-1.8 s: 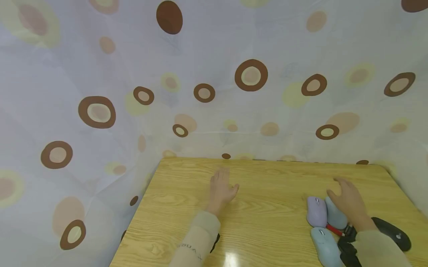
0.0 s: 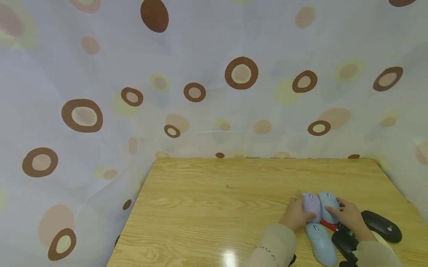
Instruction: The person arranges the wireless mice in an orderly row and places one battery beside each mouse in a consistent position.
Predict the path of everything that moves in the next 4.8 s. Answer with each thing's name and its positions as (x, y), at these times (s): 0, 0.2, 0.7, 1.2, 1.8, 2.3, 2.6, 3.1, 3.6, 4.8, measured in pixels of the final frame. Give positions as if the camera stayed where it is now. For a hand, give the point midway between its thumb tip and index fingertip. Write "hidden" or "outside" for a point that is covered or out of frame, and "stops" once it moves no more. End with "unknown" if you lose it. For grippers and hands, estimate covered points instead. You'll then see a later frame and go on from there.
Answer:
purple wireless mouse: (312, 208) (311, 207) (311, 208) (302, 205) (294, 202) (293, 202) (292, 201) (280, 193) (238, 183) (198, 190)
left hand: (311, 202) (315, 204) (314, 206) (304, 203) (299, 201) (297, 199) (296, 199) (282, 191) (242, 181) (204, 186)

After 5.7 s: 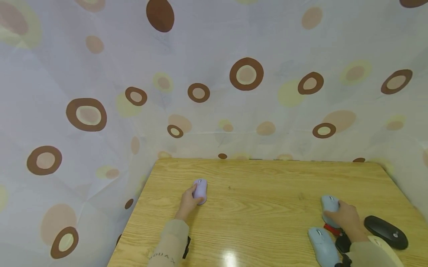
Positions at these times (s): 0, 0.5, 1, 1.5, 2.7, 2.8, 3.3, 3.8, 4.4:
light blue wireless mouse: (311, 203) (285, 193) (256, 191) (248, 191) stops

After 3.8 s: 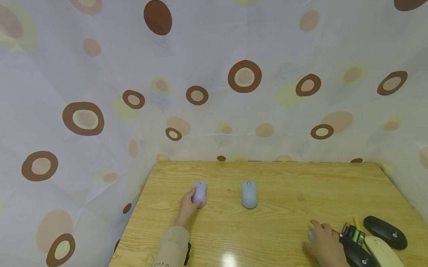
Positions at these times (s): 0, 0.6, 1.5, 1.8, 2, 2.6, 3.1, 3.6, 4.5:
light blue wireless mouse: (321, 245) (321, 246) (318, 228) (315, 208) (314, 200) (311, 196) (311, 197) (311, 197) (313, 199)
right hand: (307, 229) (320, 240) (317, 220) (316, 201) (315, 194) (313, 190) (311, 191) (311, 191) (316, 195)

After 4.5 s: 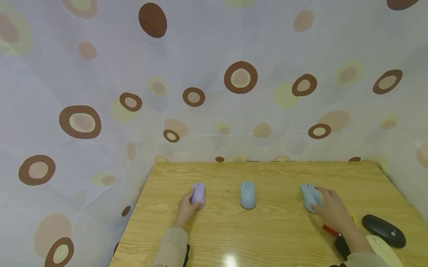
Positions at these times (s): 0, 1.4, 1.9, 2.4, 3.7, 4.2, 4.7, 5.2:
black wireless mouse: (346, 248) hidden hidden hidden (228, 222) (217, 225) (211, 230) (211, 230)

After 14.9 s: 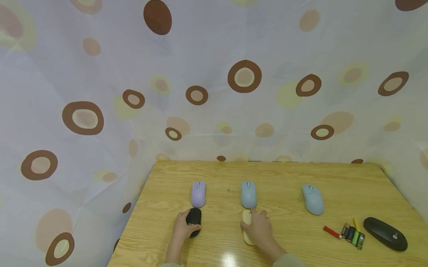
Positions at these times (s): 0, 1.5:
right hand: (250, 212) (267, 202)

